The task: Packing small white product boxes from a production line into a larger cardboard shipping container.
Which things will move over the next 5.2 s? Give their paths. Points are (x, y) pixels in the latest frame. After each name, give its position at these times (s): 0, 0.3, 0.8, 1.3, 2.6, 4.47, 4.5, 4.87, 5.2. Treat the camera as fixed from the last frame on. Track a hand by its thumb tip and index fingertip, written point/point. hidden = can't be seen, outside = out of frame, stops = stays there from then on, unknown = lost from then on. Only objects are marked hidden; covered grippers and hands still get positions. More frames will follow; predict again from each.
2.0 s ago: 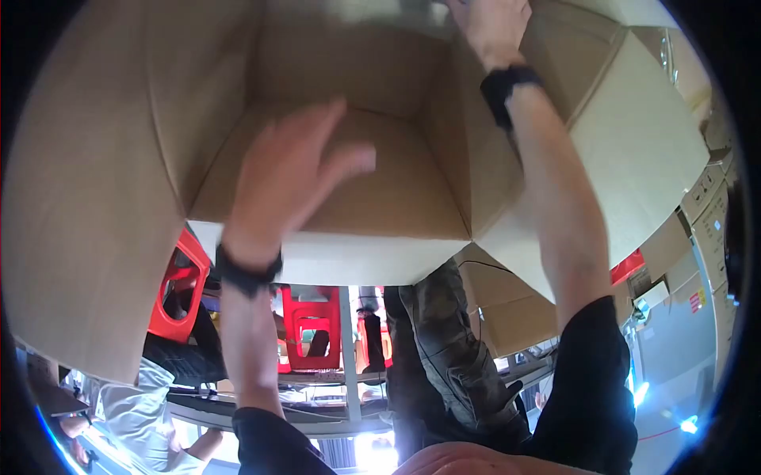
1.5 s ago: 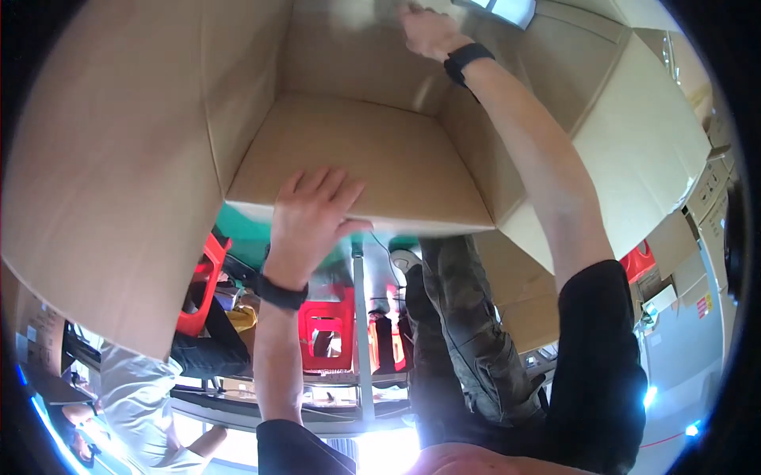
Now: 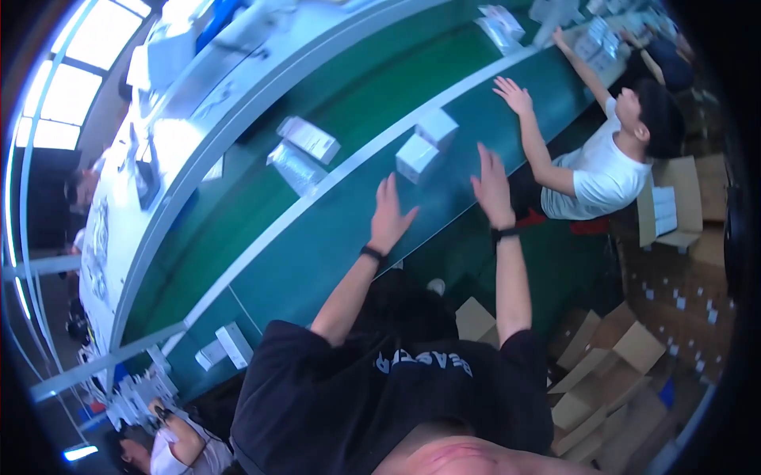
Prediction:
small white product box: (416, 158) (421, 153) (342, 239) (317, 253) stops
small white product box: (438, 128) (434, 132) (357, 220) (335, 226) stops
small white product box: (234, 344) (234, 344) (234, 344) (234, 344) (295, 288) (292, 275) stops
small white product box: hidden hidden hidden hidden (210, 357) (276, 293) (277, 292) stops
small white product box: hidden hidden hidden hidden hidden (452, 137) (452, 137) (468, 131) (466, 124)
left hand: (416, 208)/(390, 174) (430, 186)/(394, 153) (352, 246)/(314, 231) (285, 298)/(249, 305) (316, 296)/(288, 275) (303, 294)/(271, 265) (303, 294)/(271, 266) (298, 292)/(265, 268) (295, 293)/(264, 267)
right hand: (476, 177)/(481, 144) (450, 137)/(426, 116) (373, 229)/(346, 203) (355, 237)/(320, 210) (324, 278)/(284, 260) (425, 158)/(408, 114) (449, 132)/(433, 92) (493, 126)/(462, 102) (484, 130)/(470, 92)

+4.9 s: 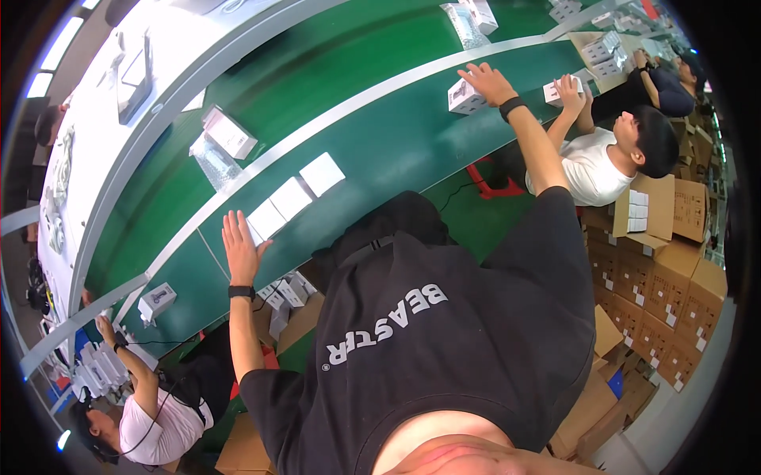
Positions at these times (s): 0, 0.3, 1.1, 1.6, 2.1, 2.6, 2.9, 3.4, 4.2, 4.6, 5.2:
small white product box: (291, 198) (291, 198) (298, 192) (303, 185) (320, 193) (429, 297) (451, 355) (457, 335) (454, 324) (456, 326) (455, 330)
small white product box: (322, 175) (322, 175) (323, 171) (330, 167) (350, 186) (438, 323) (445, 375) (451, 349) (445, 331) stops
small white product box: (266, 218) (266, 218) (275, 211) (277, 203) (284, 204) (433, 282) (468, 345) (470, 329) (464, 320) stops
small white product box: (251, 233) (249, 231) (260, 226) (258, 218) (260, 209) (437, 265) (481, 337) (480, 324) (472, 316) stops
small white product box: (467, 95) (467, 88) (344, 154) (354, 150) (377, 173) (447, 342) (440, 387) (445, 357) hidden hidden (434, 343)
left hand: (269, 240)/(237, 212) (265, 241)/(236, 211) (278, 234)/(249, 207) (276, 223)/(253, 188) (274, 218)/(264, 187) (398, 246)/(436, 245) (455, 320)/(476, 330) (462, 309)/(475, 319) (461, 301)/(469, 314) (464, 315)/(475, 321) (448, 315)/(459, 319)
right hand: (486, 97)/(461, 69) (477, 98)/(472, 60) (356, 159)/(325, 137) (356, 169)/(325, 136) (368, 198)/(354, 166) (416, 326)/(443, 318) (420, 372)/(442, 376) (432, 347)/(445, 351) (443, 336)/(451, 340) (433, 332)/(442, 338) (424, 330)/(431, 335)

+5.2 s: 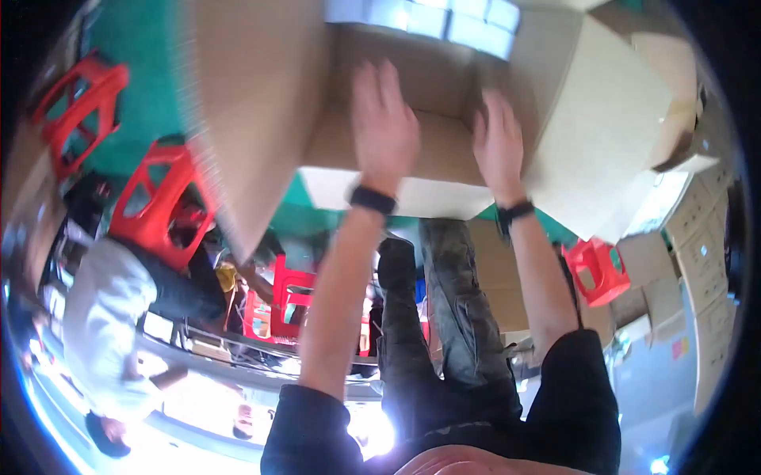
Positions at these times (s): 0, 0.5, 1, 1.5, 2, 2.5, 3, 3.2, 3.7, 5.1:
small white product box: (262, 401) (262, 401) (262, 401) (276, 392) (265, 392) (322, 408) (347, 430) (347, 428) (345, 426) (344, 436)
small white product box: hidden hidden hidden (469, 412) (469, 412) (469, 412) (469, 412) (469, 412) (469, 412) (479, 377)
left hand: (404, 108)/(389, 67) (370, 360)/(363, 354) (398, 353)/(380, 359) (369, 367)/(365, 363) (321, 386)/(322, 382) (322, 398)/(320, 407) (347, 408)/(349, 412) (349, 408)/(350, 405) (346, 411)/(346, 408) (471, 391)/(487, 387)
right hand: (482, 120)/(489, 93) (540, 237)/(528, 210) (277, 349)/(255, 338) (262, 368)/(246, 352) (245, 369)/(248, 352) (316, 363)/(316, 350) (345, 404)/(334, 394) (345, 404)/(334, 394) (341, 399)/(332, 388) (334, 413)/(337, 420)

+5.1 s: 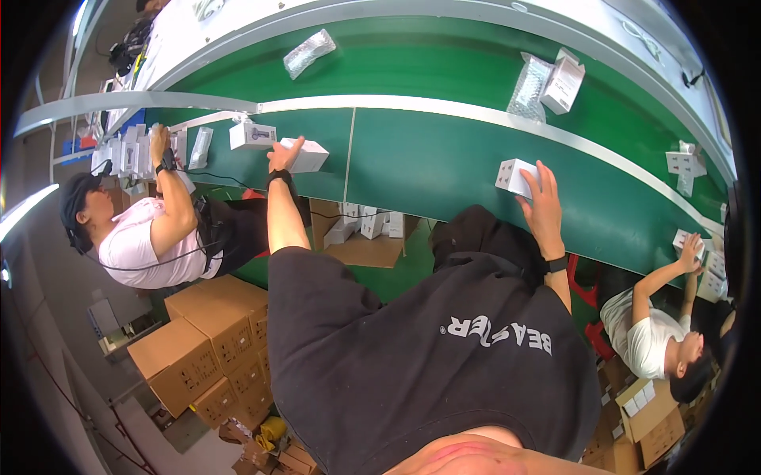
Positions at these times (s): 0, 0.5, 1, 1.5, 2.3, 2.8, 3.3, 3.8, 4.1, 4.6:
small white product box: (518, 178) (510, 176) (517, 184) (515, 179) (529, 181) (529, 181) (535, 162) (524, 165) (523, 159) (550, 168)
small white product box: (306, 156) (467, 162) (489, 173) (488, 164) (489, 165) (495, 170) (509, 154) (500, 154) (500, 151) (522, 156)
small white product box: (688, 245) (688, 245) (688, 245) (688, 245) (688, 245) (612, 184) (555, 172) (546, 172) (546, 170) (556, 177)
small white product box: hidden hidden hidden hidden hidden hidden hidden (303, 164) (303, 164) (325, 156)
small white product box: (253, 137) (253, 137) (253, 137) (253, 137) (253, 137) (253, 137) (253, 137) (253, 137) (253, 137) (298, 128)
left hand: (299, 139)/(277, 143) (477, 172)/(458, 143) (498, 196)/(510, 156) (495, 190)/(507, 154) (496, 191)/(507, 155) (502, 189)/(513, 154) (514, 175)/(526, 139) (508, 179)/(520, 140) (515, 174)/(513, 128) (345, 170)/(328, 113)
right hand: (523, 198)/(524, 170) (506, 195)/(513, 155) (512, 199)/(523, 164) (508, 192)/(520, 160) (532, 203)/(557, 163) (616, 206)/(630, 172) (546, 195)/(555, 157) (537, 190)/(544, 146) (535, 189)/(543, 144) (541, 200)/(556, 147)

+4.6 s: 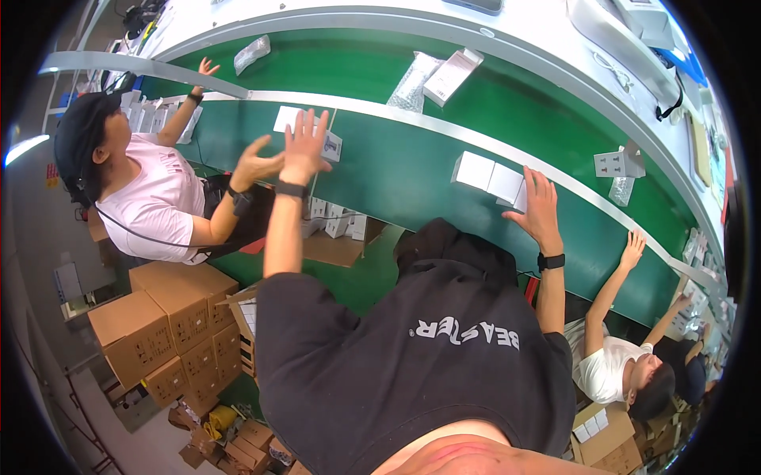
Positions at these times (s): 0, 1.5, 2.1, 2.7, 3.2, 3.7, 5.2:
small white product box: (526, 196) (541, 202) stops
small white product box: (323, 142) (475, 179) (482, 193) (474, 170) (471, 188) (467, 183) (493, 178)
small white product box: (289, 121) (425, 162) (412, 175) (408, 183) (408, 184) (406, 180) (461, 166)
left hand: (329, 166)/(323, 110) (414, 186)/(422, 144) (383, 181)/(403, 154) (385, 196)/(401, 163) (401, 192)/(398, 158) (398, 194)/(400, 157) (444, 179)/(459, 145)
right hand: (510, 216)/(529, 168) (528, 217)/(549, 180) (448, 194)/(440, 163) (442, 175)/(453, 148) (475, 202)/(452, 163) (471, 180)/(445, 158) (537, 216)/(546, 184)

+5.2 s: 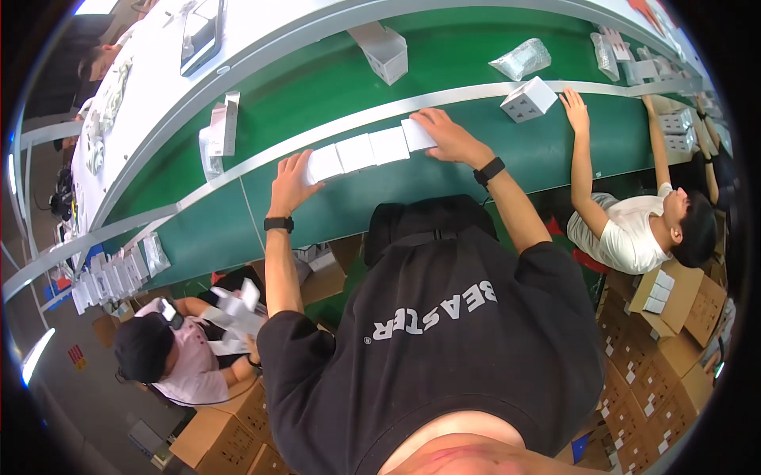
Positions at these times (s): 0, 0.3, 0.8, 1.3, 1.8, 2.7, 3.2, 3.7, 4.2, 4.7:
small white product box: (389, 145) (391, 140) (391, 140) (411, 185) (436, 365) (435, 350) (438, 332) stops
small white product box: (356, 153) (358, 148) (360, 148) (385, 169) (451, 351) (448, 345) (449, 327) stops
small white product box: (419, 133) (419, 131) (417, 135) (434, 196) (428, 379) (427, 355) (428, 339) stops
small white product box: (325, 164) (327, 161) (329, 158) (353, 155) (468, 333) (460, 340) (460, 324) stops
small white product box: (304, 171) (306, 169) (304, 164) (337, 148) (483, 324) (471, 339) (472, 324) stops
left hand: (321, 183)/(310, 148) (323, 184)/(313, 149) (324, 178)/(314, 141) (327, 163)/(346, 130) (459, 305)/(484, 325) (464, 325)/(468, 336) (463, 307)/(467, 320) (462, 313)/(469, 323) (420, 266)/(426, 263) (356, 204)/(344, 189)
right hand: (429, 150)/(412, 115) (428, 152)/(413, 117) (414, 155)/(401, 117) (418, 208)/(434, 185) (415, 356)/(434, 368) (425, 345)/(431, 352) (431, 330)/(436, 340) (424, 326)/(427, 337) (393, 308)/(391, 308) (404, 310)/(406, 308)

